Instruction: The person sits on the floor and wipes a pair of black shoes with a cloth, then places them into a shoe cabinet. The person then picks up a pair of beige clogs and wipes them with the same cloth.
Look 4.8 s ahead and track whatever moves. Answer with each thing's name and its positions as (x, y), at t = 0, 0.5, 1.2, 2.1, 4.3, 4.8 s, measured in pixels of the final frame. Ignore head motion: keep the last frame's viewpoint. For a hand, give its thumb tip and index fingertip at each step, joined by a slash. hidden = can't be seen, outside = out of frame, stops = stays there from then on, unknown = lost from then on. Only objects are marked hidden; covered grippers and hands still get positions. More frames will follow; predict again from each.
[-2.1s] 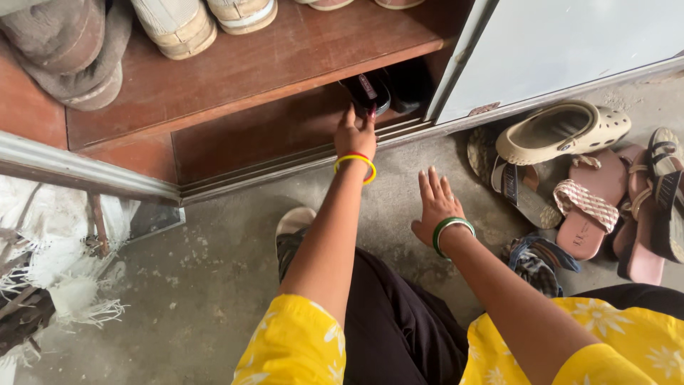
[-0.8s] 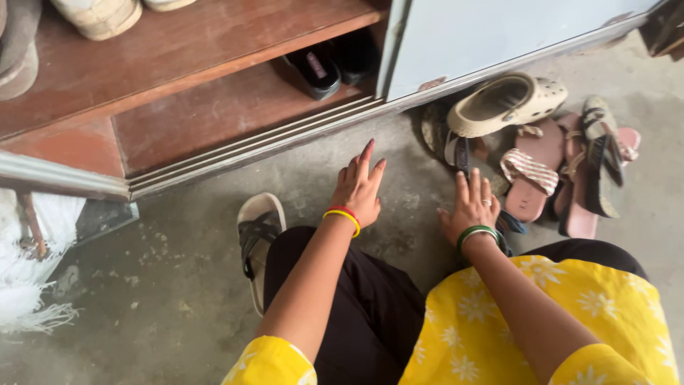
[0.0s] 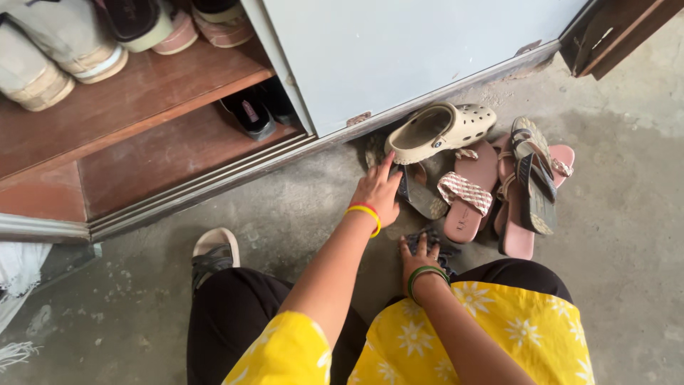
beige clog: (440, 132) (437, 131) (349, 207) (343, 224) (351, 243) (348, 244)
dark checked cloth: (433, 246) (429, 247) (407, 260) (423, 242) (372, 300) (380, 269)
left hand: (397, 207)/(399, 175) (404, 183)/(404, 171) (368, 274)/(347, 247) (352, 249)/(344, 239) (325, 244)/(323, 239) (328, 249)/(325, 245)
right hand: (413, 290)/(402, 236) (411, 279)/(398, 237) (417, 267)/(404, 241) (445, 232)/(460, 212) (406, 271)/(397, 250) (413, 243)/(412, 225)

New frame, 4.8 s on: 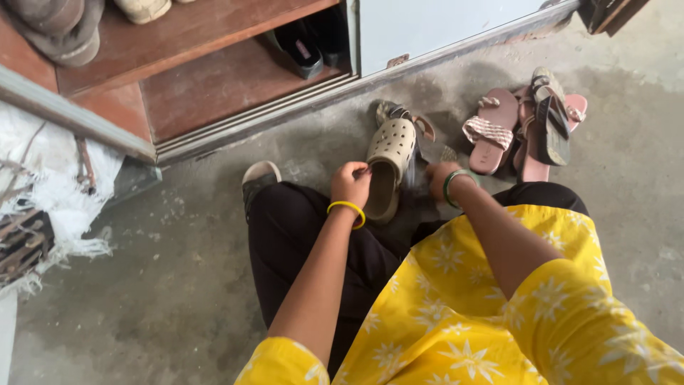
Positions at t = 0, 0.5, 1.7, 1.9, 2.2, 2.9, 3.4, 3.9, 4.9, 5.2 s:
dark checked cloth: (415, 187) (413, 198) (419, 201) (509, 69) (417, 196) (463, 138) (433, 163) (430, 182) (415, 175) (556, 64)
left hand: (367, 171)/(364, 169) (366, 167)/(363, 163) (378, 176)/(374, 173) (378, 179)/(374, 176) (374, 179)/(371, 176) (376, 180)/(374, 176) (377, 180)/(375, 176) (381, 181)/(380, 177) stops
right hand: (441, 173)/(439, 159) (441, 191)/(437, 185) (442, 191)/(433, 175) (492, 110)/(495, 98) (436, 184)/(427, 169) (476, 156)/(479, 139) (458, 167)/(457, 146) (453, 178)/(458, 163) (439, 180)/(432, 161) (517, 110)/(541, 82)

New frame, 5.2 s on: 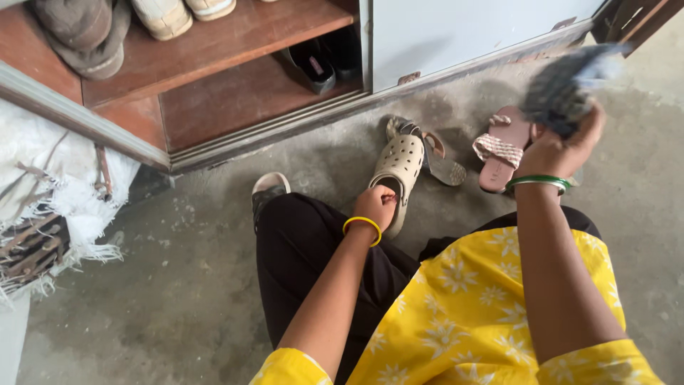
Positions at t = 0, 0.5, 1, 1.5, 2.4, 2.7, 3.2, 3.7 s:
beige clog: (395, 178) (395, 179) (399, 178) (400, 177) (401, 176) (400, 173) (402, 174) (326, 143)
dark checked cloth: (566, 88) (484, 133) (438, 198) (432, 222) (457, 198) (442, 209) (444, 207) (407, 183)
left hand: (392, 196)/(391, 193) (388, 194)/(387, 191) (388, 194)/(386, 190) (395, 196)/(394, 193) (401, 226)/(400, 214) (399, 217)/(397, 212) (420, 221)/(411, 212) (350, 157)/(336, 164)
right hand: (527, 131)/(551, 105) (491, 160)/(491, 148) (465, 196)/(461, 180) (456, 213)/(448, 201) (473, 208)/(471, 196) (462, 222)/(455, 206) (460, 222)/(457, 203) (424, 188)/(420, 179)

